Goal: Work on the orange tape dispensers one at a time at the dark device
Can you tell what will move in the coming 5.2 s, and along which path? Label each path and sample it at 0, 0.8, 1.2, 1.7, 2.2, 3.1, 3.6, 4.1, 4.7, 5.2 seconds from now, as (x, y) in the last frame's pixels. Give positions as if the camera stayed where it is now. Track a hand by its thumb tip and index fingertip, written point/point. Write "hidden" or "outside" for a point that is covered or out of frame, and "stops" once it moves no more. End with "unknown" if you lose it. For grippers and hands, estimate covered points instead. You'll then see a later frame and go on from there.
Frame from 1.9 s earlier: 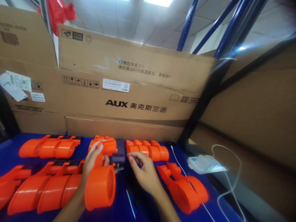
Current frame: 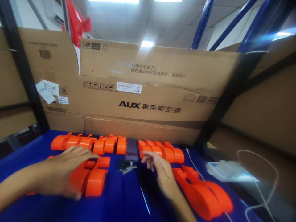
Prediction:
orange tape dispenser: (80, 179) (120, 180) (142, 180) (136, 181) (135, 185) (140, 185) hidden hidden (135, 187) (134, 189)
blue plastic film: hidden hidden hidden hidden (140, 157) (141, 148) hidden hidden hidden hidden
black blade cover: hidden hidden (145, 151) (144, 148) (137, 149) (132, 146) hidden hidden (138, 152) (135, 154)
right hand: (155, 154)/(143, 153) (151, 156)/(142, 154) (144, 158)/(146, 143) (144, 156)/(148, 142) (140, 159)/(134, 159) (143, 157)/(138, 159) (139, 164)/(137, 158) (138, 162)/(136, 161) (144, 162)/(145, 149) (143, 165)/(141, 151)

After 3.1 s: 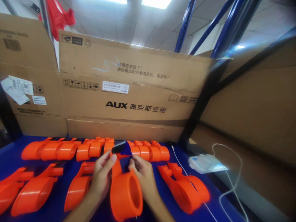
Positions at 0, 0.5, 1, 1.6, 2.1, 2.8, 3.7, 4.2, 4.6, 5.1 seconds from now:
orange tape dispenser: (125, 188) hidden hidden (121, 192) (119, 194) (115, 191) (121, 194) (121, 196) (121, 196) (110, 189)
blue plastic film: (127, 149) hidden hidden hidden hidden hidden hidden hidden (129, 167) (145, 159)
black blade cover: (118, 148) hidden hidden (123, 153) (121, 156) (117, 153) (119, 158) (121, 160) (120, 160) (111, 151)
right hand: (129, 159)/(125, 160) (125, 166)/(123, 160) (124, 164)/(122, 163) (130, 163)/(131, 150) (129, 167)/(126, 152) (129, 166)/(124, 154) (131, 167)/(126, 154) (131, 167)/(127, 161) (132, 165)/(127, 161) (146, 158)/(147, 164)

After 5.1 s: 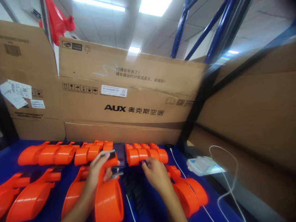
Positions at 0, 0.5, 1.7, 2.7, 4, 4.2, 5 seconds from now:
orange tape dispenser: (108, 193) (111, 194) (101, 191) (118, 198) (100, 194) (97, 194) (123, 170)
black blade cover: (109, 155) (111, 157) (134, 175) hidden hidden hidden hidden
left hand: (109, 152)/(113, 158) (114, 154)/(115, 159) (109, 152)/(114, 157) (122, 166)/(120, 158) unknown
right hand: (145, 161)/(145, 167) (147, 160)/(146, 160) (139, 174)/(134, 170) (129, 162)/(127, 162) (126, 165)/(124, 165) (126, 167)/(122, 165) (130, 186)/(130, 155)

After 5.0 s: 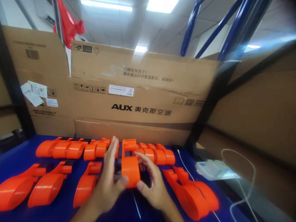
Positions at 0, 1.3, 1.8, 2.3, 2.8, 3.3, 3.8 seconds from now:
orange tape dispenser: (130, 168) (89, 183) stops
orange tape dispenser: (48, 186) (48, 186) (63, 180) (86, 172) (136, 171) (129, 181) (127, 185)
black blade cover: hidden hidden hidden (103, 140) (142, 146) (131, 151) (128, 153)
left hand: (127, 172)/(120, 145) (55, 198)/(74, 167) unknown
right hand: (137, 184)/(136, 154) (150, 162)/(138, 158) (150, 161)/(138, 159) (139, 161)/(134, 156) (142, 154)/(142, 146) (132, 161)/(131, 153) (133, 166)/(133, 170)

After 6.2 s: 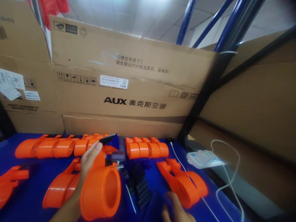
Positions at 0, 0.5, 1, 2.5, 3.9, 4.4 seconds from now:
orange tape dispenser: hidden hidden hidden (100, 175) (117, 188) (115, 186)
blue plastic film: hidden hidden hidden (104, 138) (127, 161) hidden
black blade cover: hidden hidden hidden (95, 138) (119, 154) (115, 148)

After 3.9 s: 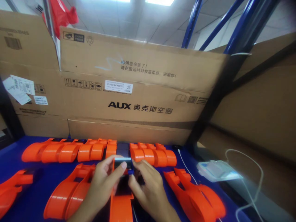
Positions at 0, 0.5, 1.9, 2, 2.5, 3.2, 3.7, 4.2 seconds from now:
orange tape dispenser: (121, 202) (118, 200) (116, 205) (113, 205) (120, 206) (125, 204) (104, 197) (116, 202)
blue plastic film: (131, 171) hidden (137, 168) (150, 160) hidden hidden hidden hidden
black blade cover: (123, 163) (119, 156) (122, 165) (119, 163) (122, 166) (128, 163) (131, 171) hidden
left hand: (126, 162)/(124, 168) (121, 156)/(122, 158) (124, 162)/(125, 165) (123, 161)/(124, 164) (127, 164)/(127, 163) (126, 169)/(125, 154) (112, 158)/(115, 149) (121, 167)/(120, 156)
right hand: (133, 171)/(129, 166) (132, 171)/(126, 157) (141, 167)/(136, 167) (150, 159)/(145, 159) (152, 169)/(150, 170) (133, 169)/(128, 161) (135, 171)/(132, 168) (139, 162)/(134, 158)

